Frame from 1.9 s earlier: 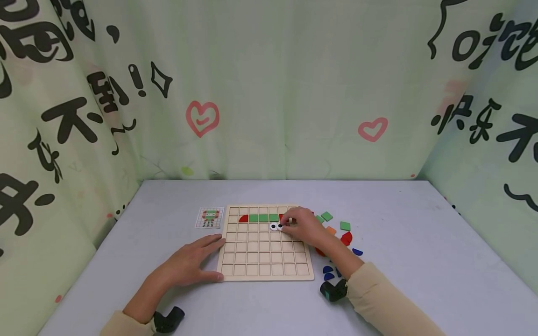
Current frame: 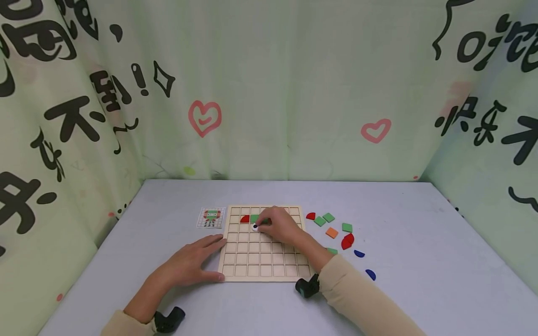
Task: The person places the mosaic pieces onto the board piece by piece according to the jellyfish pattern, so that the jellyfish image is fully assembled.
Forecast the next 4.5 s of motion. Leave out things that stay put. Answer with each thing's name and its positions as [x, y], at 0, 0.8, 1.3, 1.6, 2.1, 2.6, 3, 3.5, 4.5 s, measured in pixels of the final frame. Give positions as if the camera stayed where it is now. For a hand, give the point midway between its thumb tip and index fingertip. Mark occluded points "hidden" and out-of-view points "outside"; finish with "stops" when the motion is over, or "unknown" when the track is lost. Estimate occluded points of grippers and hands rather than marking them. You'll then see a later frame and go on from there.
orange square tile: [332, 232] [332, 232] [332, 232] [332, 232] [332, 232] [332, 232] [331, 232] [326, 232] [290, 228]
right hand: [264, 226] [266, 227] [282, 226] [292, 226] [313, 229] [330, 232] [337, 232] [331, 231] [298, 227]

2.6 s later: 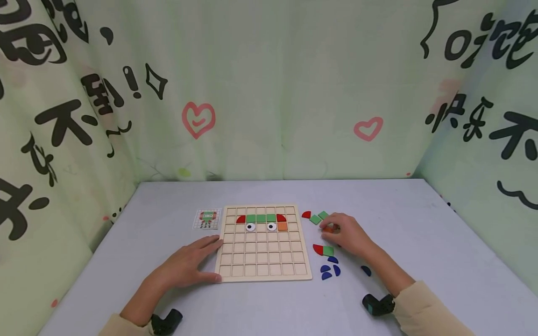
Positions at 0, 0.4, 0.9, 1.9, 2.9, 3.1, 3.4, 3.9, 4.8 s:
orange square tile: [329, 229] [326, 230] [321, 230] [286, 227] [268, 220] [263, 221] [256, 224] [246, 227] [240, 227]
right hand: [326, 230] [333, 230] [327, 229] [294, 226] [275, 220] [271, 220] [265, 223] [255, 226] [251, 227]

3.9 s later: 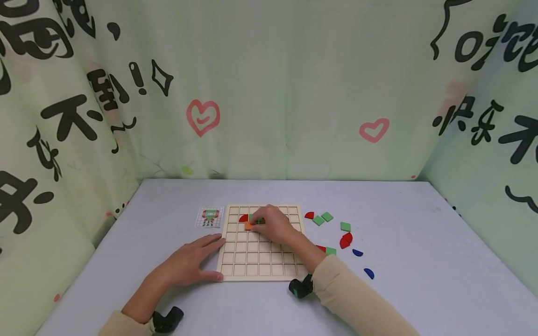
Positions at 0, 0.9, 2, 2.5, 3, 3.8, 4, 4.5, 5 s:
right hand: [258, 226] [254, 226] [297, 222] [312, 215] stops

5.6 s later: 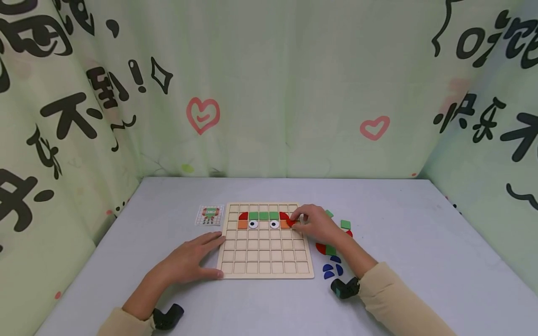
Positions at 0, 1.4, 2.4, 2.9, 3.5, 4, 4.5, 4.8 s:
red quarter-circle tile: [291, 222] [265, 226] [248, 232] [244, 233] stops
right hand: [298, 223] [274, 225] [257, 232] [253, 234] [252, 234] [265, 231] [279, 229] [290, 228]

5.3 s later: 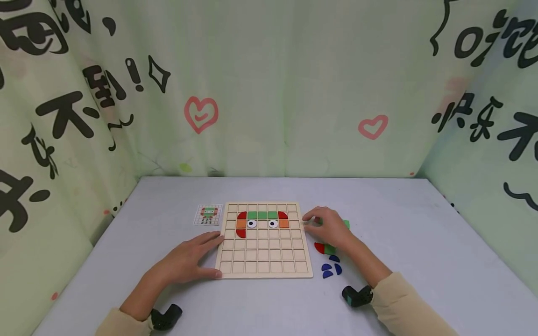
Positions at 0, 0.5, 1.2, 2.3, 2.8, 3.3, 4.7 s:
green square tile: [319, 219] [319, 219] [317, 221] [298, 230] [291, 235] [285, 236] [267, 237]
right hand: [309, 223] [322, 220] [324, 221] [306, 230] [300, 235] [293, 234] [275, 237]

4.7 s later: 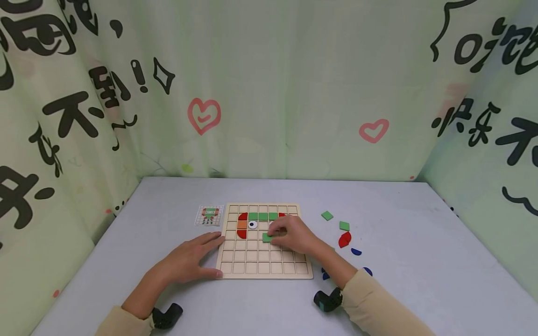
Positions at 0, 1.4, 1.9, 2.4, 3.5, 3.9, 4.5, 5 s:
green square tile: [267, 238] [252, 235] stops
right hand: [276, 238] [262, 235] [261, 234] [268, 233] [320, 235] [334, 244] [337, 251] [337, 248]

